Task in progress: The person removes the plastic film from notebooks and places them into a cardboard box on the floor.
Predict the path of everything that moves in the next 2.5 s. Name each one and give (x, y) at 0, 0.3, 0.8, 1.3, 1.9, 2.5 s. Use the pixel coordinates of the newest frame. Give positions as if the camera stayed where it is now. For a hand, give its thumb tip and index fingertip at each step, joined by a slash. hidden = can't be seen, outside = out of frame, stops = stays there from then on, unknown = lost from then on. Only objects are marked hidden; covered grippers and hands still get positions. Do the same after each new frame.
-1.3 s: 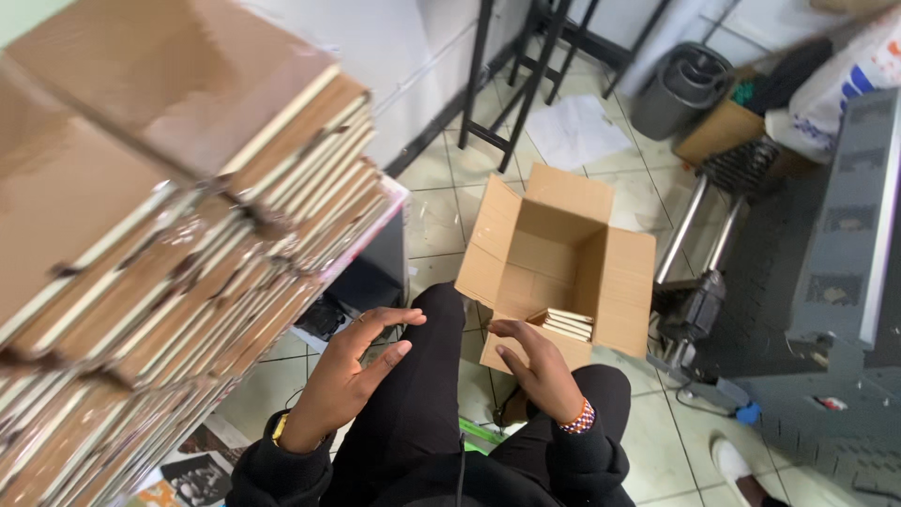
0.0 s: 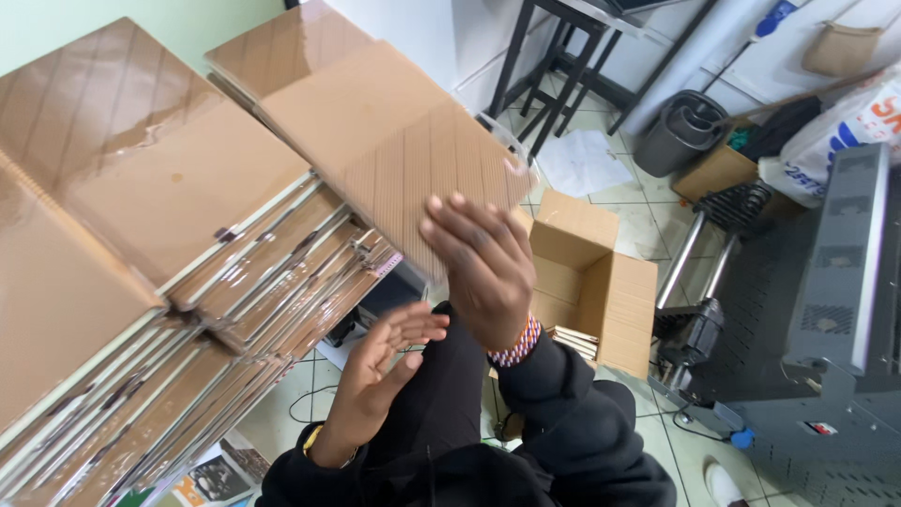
tan notebook wrapped in clear plastic film: (394, 155) (465, 272) (513, 321) (532, 346) (511, 328) (530, 331)
left hand: (420, 354)/(429, 307) (447, 315)/(440, 277) (511, 369)/(490, 315) (520, 371)/(506, 334) (518, 356)/(510, 320) (505, 339)/(493, 318)
right hand: (438, 242)/(421, 225) (494, 380)/(479, 375) (646, 403)/(642, 369) (687, 419)/(676, 422) (602, 384)/(586, 369) (643, 424)/(629, 433)

